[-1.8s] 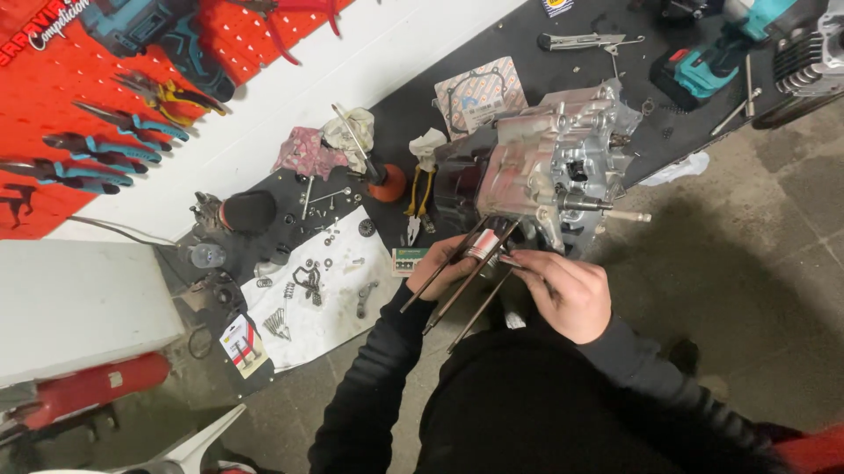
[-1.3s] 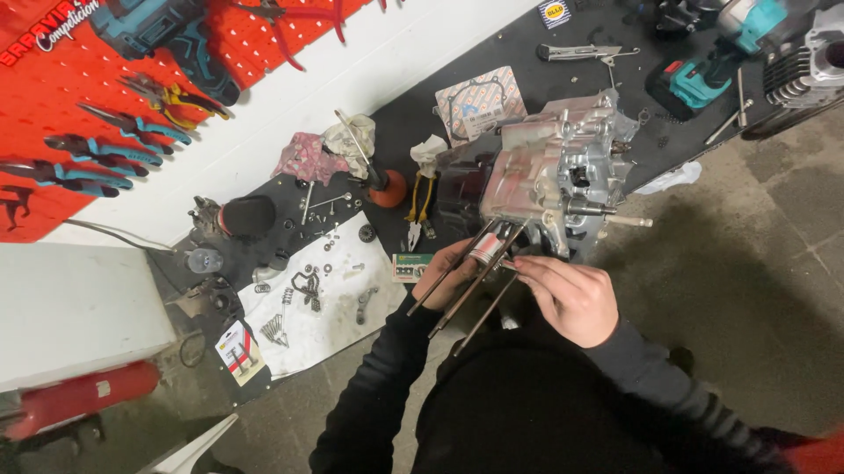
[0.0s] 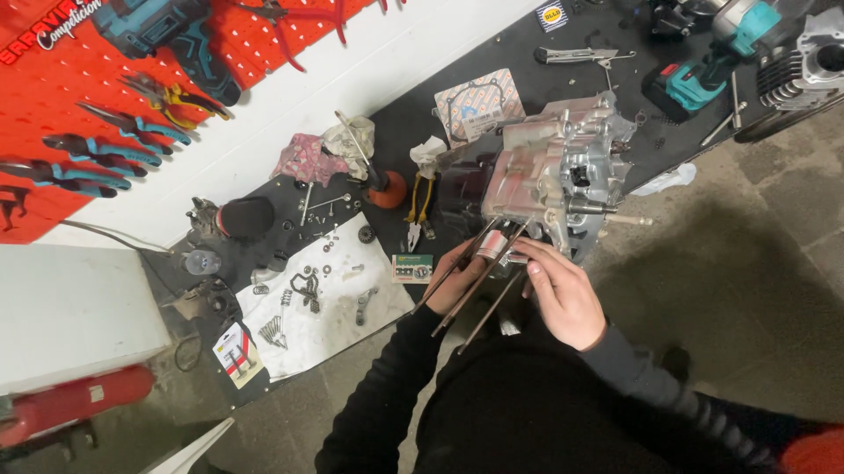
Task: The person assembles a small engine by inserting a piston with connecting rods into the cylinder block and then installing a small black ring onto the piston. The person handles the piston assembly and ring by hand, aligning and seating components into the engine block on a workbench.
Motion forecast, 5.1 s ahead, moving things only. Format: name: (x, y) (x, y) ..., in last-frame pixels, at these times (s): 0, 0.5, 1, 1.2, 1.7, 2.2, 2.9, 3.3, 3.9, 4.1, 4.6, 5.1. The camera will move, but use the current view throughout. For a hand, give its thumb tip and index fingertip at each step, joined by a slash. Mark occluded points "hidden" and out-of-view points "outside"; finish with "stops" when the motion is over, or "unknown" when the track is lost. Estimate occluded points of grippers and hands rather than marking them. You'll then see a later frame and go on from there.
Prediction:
left hand: (483, 259)/(494, 234) (486, 252)/(497, 235) (486, 255)/(496, 233) (485, 252)/(498, 231) (479, 252)/(491, 231) (469, 262)/(461, 253) (473, 271)/(460, 262) (483, 276)/(471, 255) (475, 268)/(466, 253) (477, 267)/(470, 250) (479, 266)/(468, 257) (485, 265)/(476, 245)
right hand: (531, 264)/(516, 245) (526, 263)/(526, 246) (527, 260)/(539, 262) (525, 258)/(536, 258) (521, 258)/(531, 258) (515, 267)/(526, 267) (511, 270)/(526, 265) (513, 264)/(530, 257) (515, 264)/(533, 261) (522, 266)/(524, 256) (535, 260)/(539, 254) (527, 260)/(528, 252)

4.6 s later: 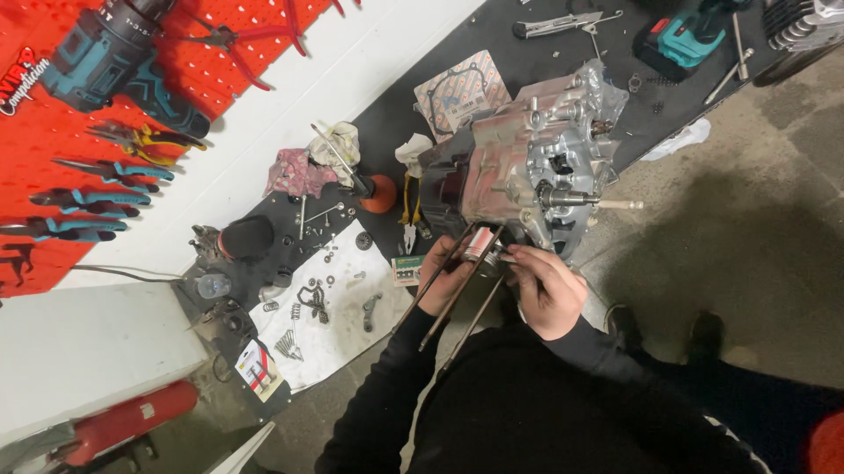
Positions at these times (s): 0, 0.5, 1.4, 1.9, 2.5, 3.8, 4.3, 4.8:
steel piston pin: (508, 257) (506, 247) (518, 264) (517, 261) (506, 258) (503, 253) (554, 255) hidden
left hand: (471, 263)/(459, 254) (477, 261)/(467, 242) (471, 269)/(464, 249) (465, 273)/(459, 257) (457, 256)/(472, 245) (464, 244)/(477, 229) (473, 251)/(476, 233) (475, 259)/(473, 239)
right hand: (519, 258)/(520, 252) (511, 258)/(510, 251) (529, 269)/(532, 262) (535, 263)/(536, 260) (524, 262)/(524, 259) (513, 262)/(511, 254) (548, 257)/(567, 223) (534, 262)/(543, 251)

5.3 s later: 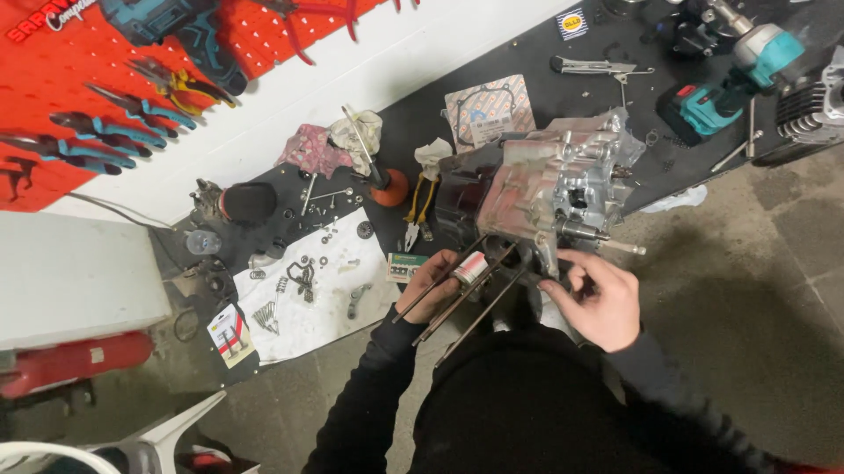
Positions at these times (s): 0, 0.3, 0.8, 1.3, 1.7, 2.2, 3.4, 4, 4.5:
silver piston: (471, 269) (427, 320) (436, 388) (395, 356) (394, 370) (412, 383) (416, 392) (417, 350) (451, 299)
steel piston pin: hidden hidden hidden (537, 344) (495, 397) (432, 422) (440, 417) (485, 367) (598, 305)
left hand: (458, 283)/(459, 265) (413, 333)/(401, 314) (414, 427)/(420, 399) (381, 365)/(378, 338) (369, 381)/(379, 348) (386, 397)/(394, 361) (430, 428)/(407, 374) (419, 378)/(400, 330) (430, 312)/(448, 272)
right hand: (546, 282)/(560, 253) (528, 321)/(531, 304) (471, 370)/(444, 348) (531, 354)/(516, 328) (485, 398)/(495, 389) (438, 433)/(433, 419) (447, 419)/(439, 408) (487, 373)/(490, 359) (602, 294)/(594, 293)

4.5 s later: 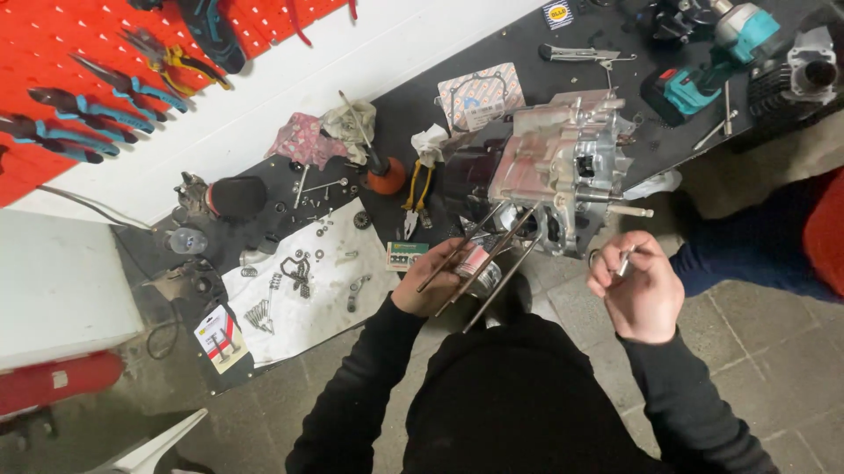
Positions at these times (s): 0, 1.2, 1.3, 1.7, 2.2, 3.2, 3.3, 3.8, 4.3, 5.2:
silver piston: (476, 267) (499, 246) (498, 247) (494, 241) (495, 245) (497, 239) (498, 238) stops
steel piston pin: (624, 262) hidden hidden (550, 280) (548, 273) (525, 252) (527, 253) (527, 251) (525, 257) (522, 250)
left hand: (457, 281)/(470, 242) (483, 256)/(496, 228) (482, 255)/(491, 227) (478, 251)/(493, 221) (480, 252)/(488, 227) (484, 251)/(500, 224) stops
right hand: (628, 252)/(618, 251) (592, 201)/(610, 184) (595, 201)/(614, 180) (521, 282)/(520, 244) (534, 279)/(524, 248) (524, 262)/(538, 250) (529, 261)/(542, 251) (530, 263)/(544, 258) (525, 268)/(544, 267) (515, 264)/(528, 239)

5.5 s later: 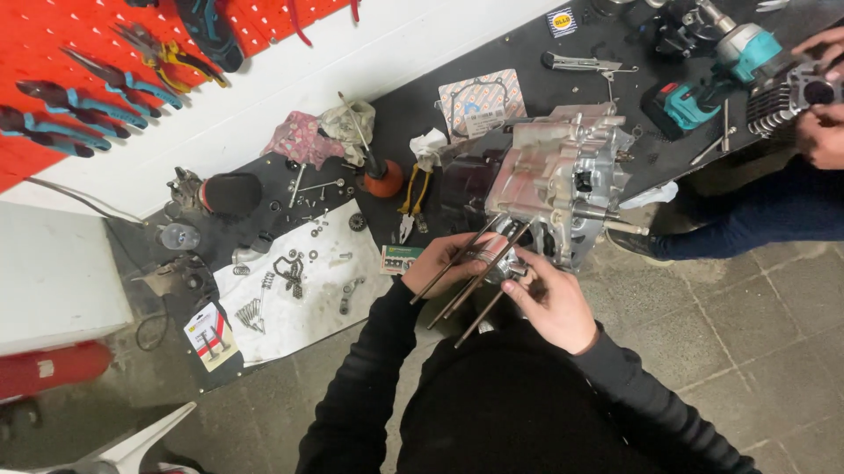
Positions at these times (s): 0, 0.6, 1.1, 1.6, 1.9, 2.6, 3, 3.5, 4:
silver piston: (501, 257) (503, 249) (498, 253) (497, 256) (494, 260) (497, 264) (495, 259) (506, 251) (502, 239)
left hand: (484, 267)/(495, 235) (484, 261)/(493, 233) (475, 267)/(486, 241) (477, 270)/(487, 249) (476, 273)/(484, 252) (479, 276)/(484, 254) (475, 275)/(483, 252) (486, 263)/(478, 259) (487, 251)/(484, 246)
right hand: (506, 288)/(515, 256) (517, 279)/(516, 248) (527, 277)/(508, 259) (529, 279)/(512, 258) (531, 282)/(513, 261) (521, 282)/(515, 268) (528, 277)/(529, 261) (525, 289)/(526, 267) (518, 265)/(523, 257)

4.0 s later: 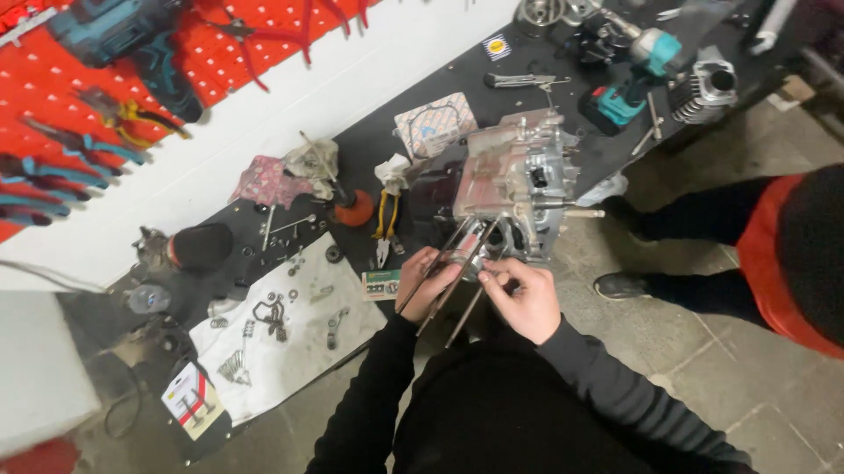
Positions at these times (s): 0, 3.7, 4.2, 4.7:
right hand: (484, 275)/(487, 266) outside (729, 201)/(766, 179) (513, 392)/(511, 383)

